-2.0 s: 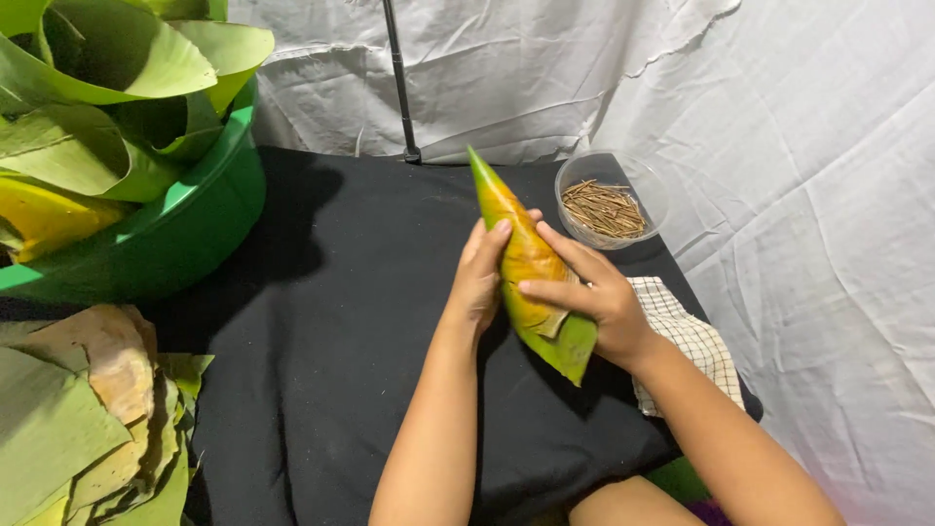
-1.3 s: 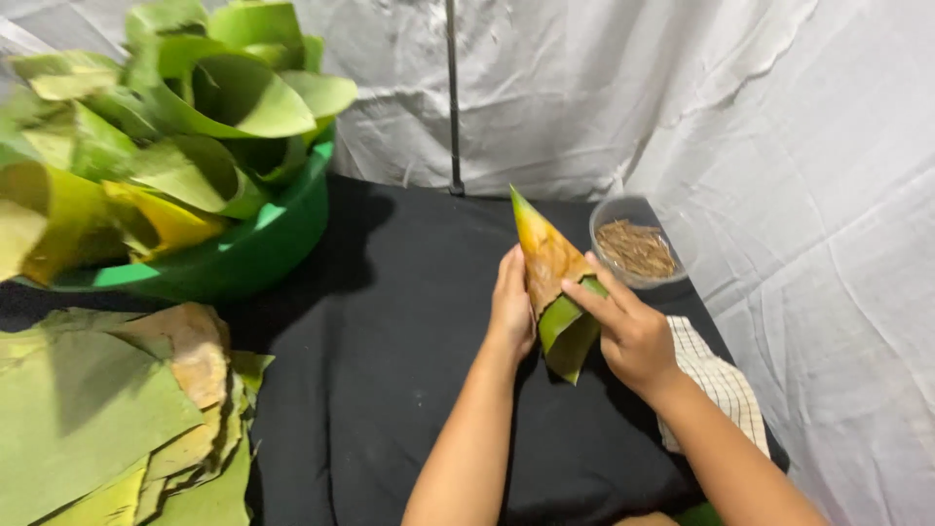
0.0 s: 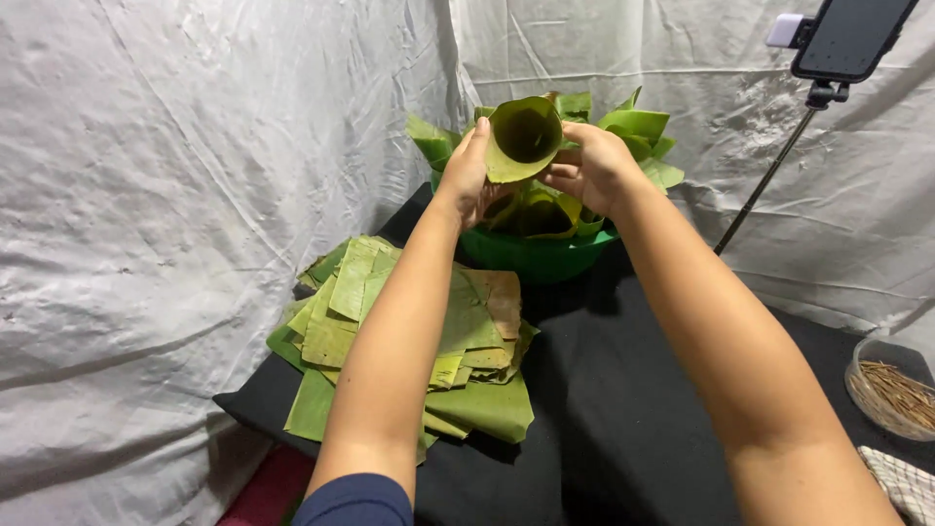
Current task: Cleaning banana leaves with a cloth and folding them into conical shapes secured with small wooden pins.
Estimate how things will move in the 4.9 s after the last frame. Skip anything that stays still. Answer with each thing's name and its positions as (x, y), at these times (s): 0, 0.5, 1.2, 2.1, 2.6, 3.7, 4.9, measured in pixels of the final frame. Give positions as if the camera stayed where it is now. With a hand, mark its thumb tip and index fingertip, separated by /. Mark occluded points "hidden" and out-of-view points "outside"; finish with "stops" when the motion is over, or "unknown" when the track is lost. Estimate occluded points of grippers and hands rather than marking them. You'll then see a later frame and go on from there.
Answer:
yellow-orange banana leaf cone: (522, 140) (527, 159) stops
green banana leaf with orange end: hidden hidden hidden hidden (480, 354) (545, 312) (713, 433)
white checkered cloth: (903, 485) (903, 485) (903, 485) (903, 485) (903, 485) (903, 485) outside
banana leaf with dried tan end: (500, 302) (500, 302) (500, 302) (523, 295) (487, 308) stops
left hand: (499, 108)/(501, 116) (458, 258)/(450, 234) (488, 370)/(478, 349) (446, 336)/(435, 296) (448, 335)/(455, 326) (470, 369)/(479, 329) (591, 433)/(585, 392)
right hand: (561, 125)/(553, 122) (544, 218)/(530, 200) (507, 316)/(503, 311) (554, 332)/(543, 304) (504, 336)/(492, 306) (609, 325)/(577, 297) outside

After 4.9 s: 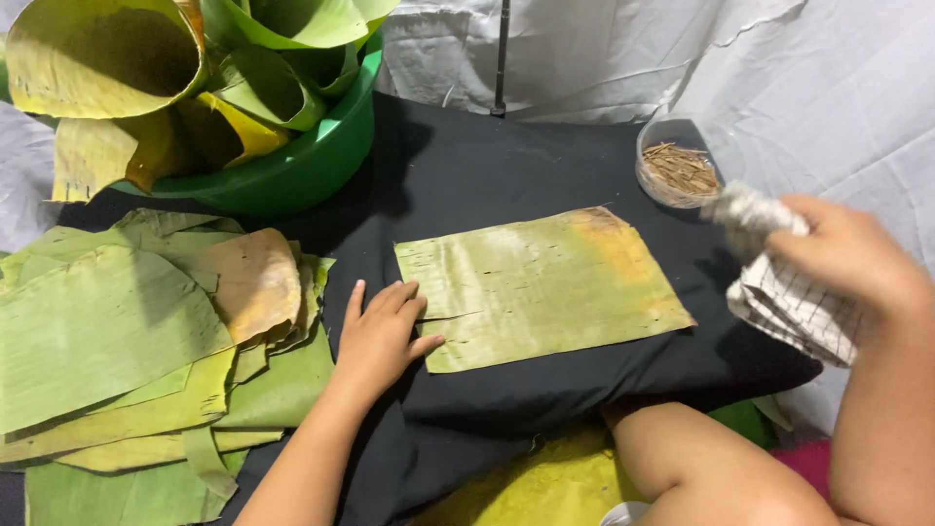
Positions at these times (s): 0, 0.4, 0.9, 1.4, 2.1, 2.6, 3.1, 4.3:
green banana leaf with orange end: (541, 289) (564, 277) (519, 294) (552, 278) (509, 291) (514, 292) (527, 282) (537, 307)
white checkered cloth: (789, 285) (439, 273) (586, 239) (443, 282) (543, 258) (603, 258) (718, 262) (725, 301)
left hand: (438, 341)/(419, 303) (437, 334)/(425, 316) (433, 346)/(420, 317) (422, 344)/(416, 324) (431, 342)/(415, 319) (428, 332)/(415, 312) (434, 368)/(449, 323) (434, 345)/(428, 305)
right hand: (787, 246)/(775, 216) (440, 327)/(427, 286) (570, 281)/(579, 231) (433, 316)/(423, 278) (523, 289)/(525, 242) (606, 292)/(585, 257) (685, 303)/(650, 275) (670, 237)/(675, 215)

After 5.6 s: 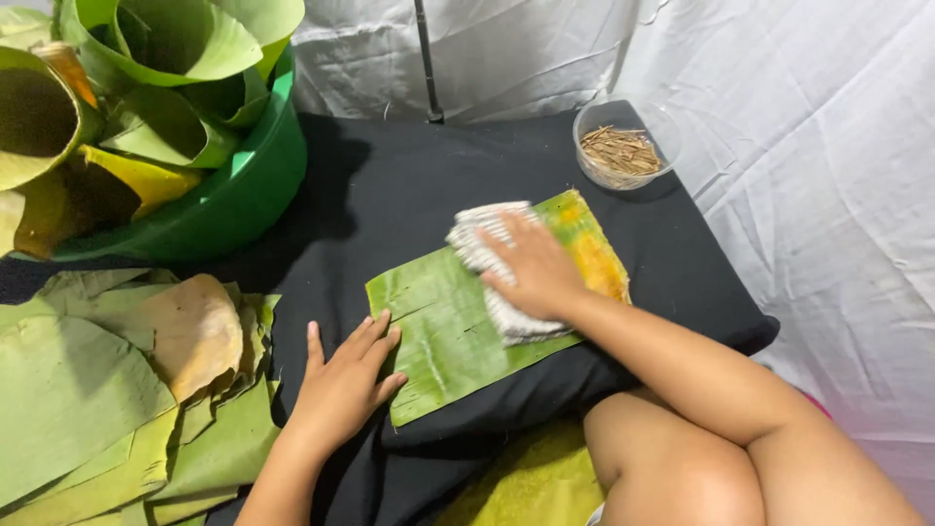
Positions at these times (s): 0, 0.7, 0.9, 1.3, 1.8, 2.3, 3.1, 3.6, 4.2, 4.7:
green banana leaf with orange end: (482, 310) (510, 294) (476, 323) (492, 314) (496, 306) (492, 297) (498, 317) (498, 314) (513, 304) (527, 342)
white checkered cloth: (504, 266) (438, 334) (516, 293) (662, 265) (653, 297) stops
left hand: (403, 383)/(391, 333) (399, 391)/(388, 347) (398, 390)/(389, 340) (402, 382)/(384, 340) (417, 435)/(411, 328) (413, 403)/(401, 320) (287, 352)/(291, 391) (406, 379)/(369, 308) (403, 338)/(372, 292) (440, 334)/(437, 311)
right hand: (486, 275)/(481, 227) (417, 362)/(399, 309) (508, 323)/(479, 280) (653, 246)/(639, 213) (571, 236)/(584, 237) (578, 193)/(582, 196) (650, 282)/(628, 294) (582, 252)/(574, 222) (616, 221)/(598, 214) (579, 217)/(577, 231)

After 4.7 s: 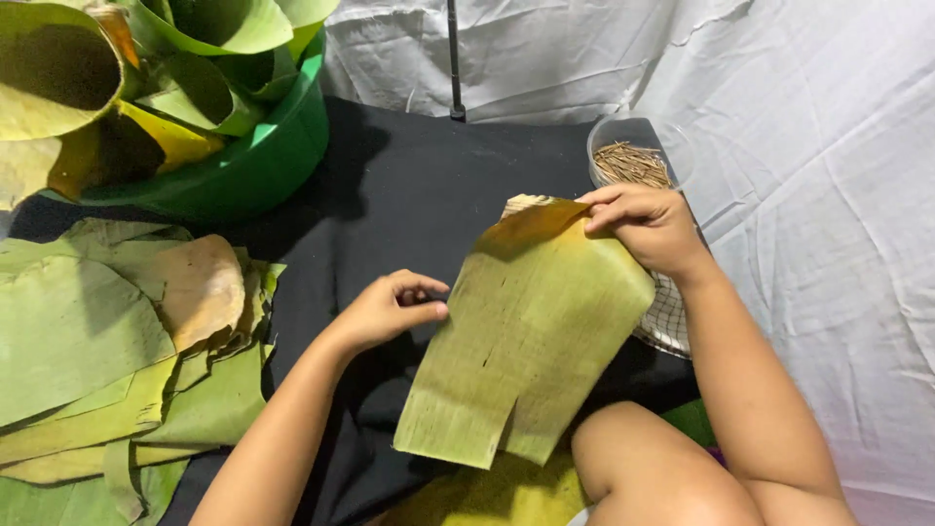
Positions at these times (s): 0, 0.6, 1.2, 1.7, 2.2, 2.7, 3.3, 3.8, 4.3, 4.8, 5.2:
green banana leaf with orange end: (526, 333) (496, 310) (490, 310) (499, 277) (497, 316) (497, 301) (500, 289) (484, 272) (497, 289) (501, 300) (504, 301)
left hand: (442, 316)/(442, 293) (425, 310)/(441, 282) (427, 299)/(434, 281) (391, 279)/(401, 255) (445, 347)/(466, 282) (469, 375)/(456, 315) (441, 321)/(466, 281) (442, 339)/(435, 264) (450, 366)/(460, 275) (445, 314)/(484, 351) (474, 352)/(473, 319)
right hand: (592, 216)/(589, 229) (597, 192)/(587, 195) (536, 269)/(524, 253) (520, 309)/(518, 294) (500, 351)/(480, 346) (570, 261)/(532, 314) (498, 272)/(497, 285) (543, 245)/(533, 268) (518, 279)/(501, 295) (505, 340)/(502, 307) (510, 330)/(503, 307)

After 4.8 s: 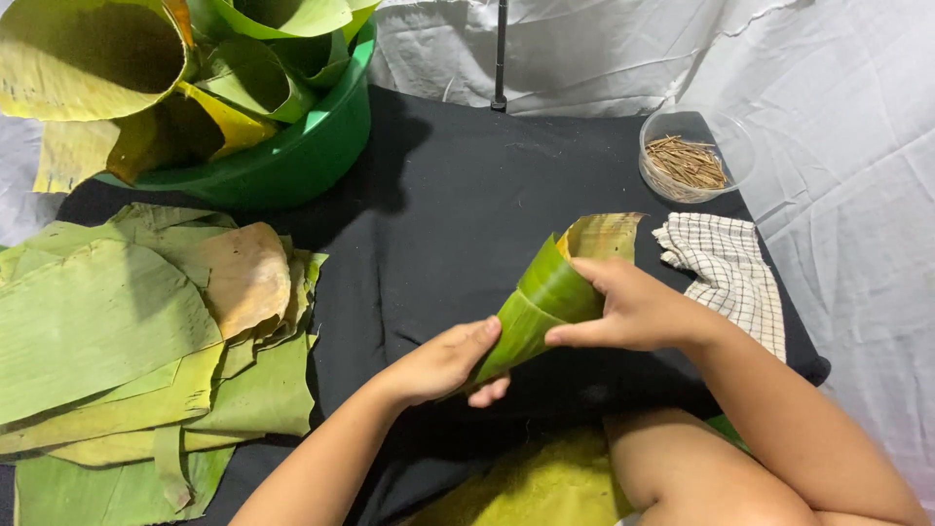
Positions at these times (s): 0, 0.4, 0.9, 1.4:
green banana leaf with orange end: (548, 300) (550, 301) (606, 212) (604, 123)
left hand: (489, 313)/(528, 352) (519, 354)/(515, 318) (550, 249)/(576, 276) (601, 165)/(622, 165)
right hand: (554, 342)/(549, 307) (557, 331)/(550, 306) (741, 201)/(746, 176) (702, 178)/(696, 166)

